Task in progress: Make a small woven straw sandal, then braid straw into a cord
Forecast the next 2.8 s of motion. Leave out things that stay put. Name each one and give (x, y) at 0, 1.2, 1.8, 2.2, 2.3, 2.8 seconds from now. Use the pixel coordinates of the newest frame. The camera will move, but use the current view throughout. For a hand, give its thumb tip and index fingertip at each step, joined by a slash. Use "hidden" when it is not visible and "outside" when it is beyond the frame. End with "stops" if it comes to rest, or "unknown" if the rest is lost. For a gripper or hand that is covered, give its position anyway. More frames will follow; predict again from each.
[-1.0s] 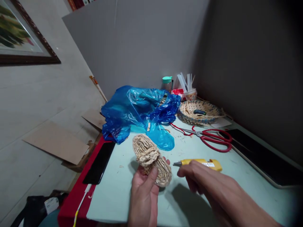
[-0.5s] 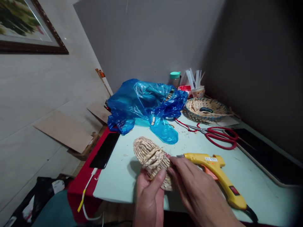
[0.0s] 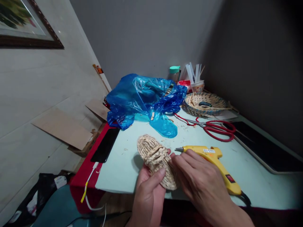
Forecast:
small woven straw sandal: (156, 161) (167, 159) (167, 153) stops
left hand: (163, 166)/(158, 148) (168, 163)/(157, 145) (169, 158)/(160, 144) (164, 151)/(157, 140) (165, 153)/(158, 141) (167, 154)/(159, 140)
right hand: (177, 163)/(175, 170) (194, 165)/(187, 160) (185, 169)/(175, 163) (204, 160)/(199, 159) (196, 165)/(193, 158) (202, 170)/(194, 164)

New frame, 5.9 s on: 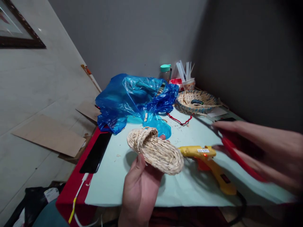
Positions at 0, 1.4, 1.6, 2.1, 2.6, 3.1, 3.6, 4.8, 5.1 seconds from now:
small woven straw sandal: (155, 151) (157, 173) (160, 176) (161, 174) (167, 177) (168, 175) (169, 176) (164, 182) (169, 183)
red-handled scissors: (230, 145) (208, 130) stops
left hand: (142, 150)/(145, 134) (171, 173)/(170, 167) (175, 176)/(177, 174) (175, 175)/(170, 164) (183, 175)/(178, 163) (186, 174)/(177, 161) (158, 168)/(165, 154) (165, 174)/(170, 165) (172, 192)/(171, 169)
right hand: (225, 147)/(210, 130) (202, 153)/(195, 158) (188, 157)/(182, 163) (184, 157)/(184, 167) (191, 141)/(181, 151) (175, 144)/(175, 149) (173, 145)/(176, 151) (166, 148)/(165, 154) (167, 150)/(164, 154)

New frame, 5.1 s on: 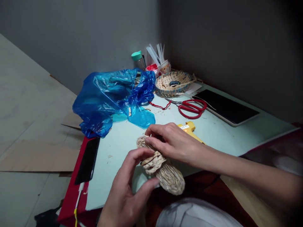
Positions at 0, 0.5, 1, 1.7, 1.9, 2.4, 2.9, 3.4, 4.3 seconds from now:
small woven straw sandal: (159, 166) (160, 171) (152, 161) (147, 146) (147, 146) (146, 142) (133, 146) (124, 140) (106, 160)
yellow hot glue gun: (189, 129) (189, 129) (189, 129) (189, 129) (189, 129) (178, 123) (182, 112) (184, 102) (186, 116)
left hand: (156, 174)/(151, 154) (157, 170)/(156, 161) (145, 148)/(147, 144) (119, 150)/(123, 148) (128, 172)/(132, 182) (145, 148)/(139, 144) (129, 149)/(122, 146) (122, 144)/(117, 141) (103, 165)/(102, 149)
right hand: (146, 138)/(147, 142) (145, 142)/(146, 146) (144, 132)/(143, 135) (209, 131)/(204, 137) (200, 146)/(198, 132) (194, 138)/(195, 125) unknown

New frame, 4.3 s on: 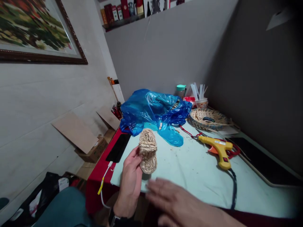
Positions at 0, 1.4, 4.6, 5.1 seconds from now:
small woven straw sandal: (148, 151) (174, 178) (145, 139) (145, 139)
left hand: (145, 153)/(144, 143) (173, 175)/(172, 167) unknown
right hand: (160, 209)/(149, 189) (184, 187)/(173, 148) (217, 111)/(214, 113) (210, 119)/(213, 119)

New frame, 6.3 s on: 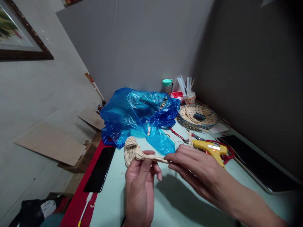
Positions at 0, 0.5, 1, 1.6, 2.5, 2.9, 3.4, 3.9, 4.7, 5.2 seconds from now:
braided straw cord: (162, 160) (168, 172) (155, 205) (131, 178) (144, 170) (157, 177) (170, 177) (172, 178) (178, 175) (167, 178)
right hand: (174, 167)/(169, 168) (178, 173)/(168, 171) (162, 174)/(157, 176) (143, 162)/(144, 166) (161, 167)/(168, 173) (168, 171)/(175, 179) (182, 161)/(181, 167) (183, 180)/(180, 180) (200, 171)/(199, 176) (180, 184)/(174, 184)

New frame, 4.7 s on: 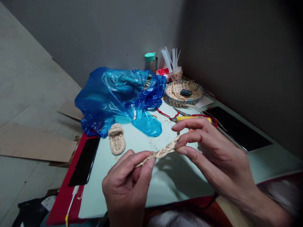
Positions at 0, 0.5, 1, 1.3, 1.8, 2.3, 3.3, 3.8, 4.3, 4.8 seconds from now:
braided straw cord: (159, 154) (149, 159) (123, 160) (116, 158) (118, 154) stops
left hand: (150, 157)/(152, 155) (152, 156)/(156, 159) (108, 160)/(116, 162) (106, 155)/(110, 158) (112, 148)/(116, 150) (109, 147)/(114, 152) (105, 158)/(116, 148) (106, 156)/(114, 149) (107, 155)/(115, 148) (108, 158)/(117, 149)
right hand: (182, 146)/(180, 151) (162, 163)/(157, 164) (135, 152)/(138, 158) (126, 146)/(124, 149) (124, 140)/(123, 144) (119, 142)/(121, 145) (120, 141)/(123, 145) stops

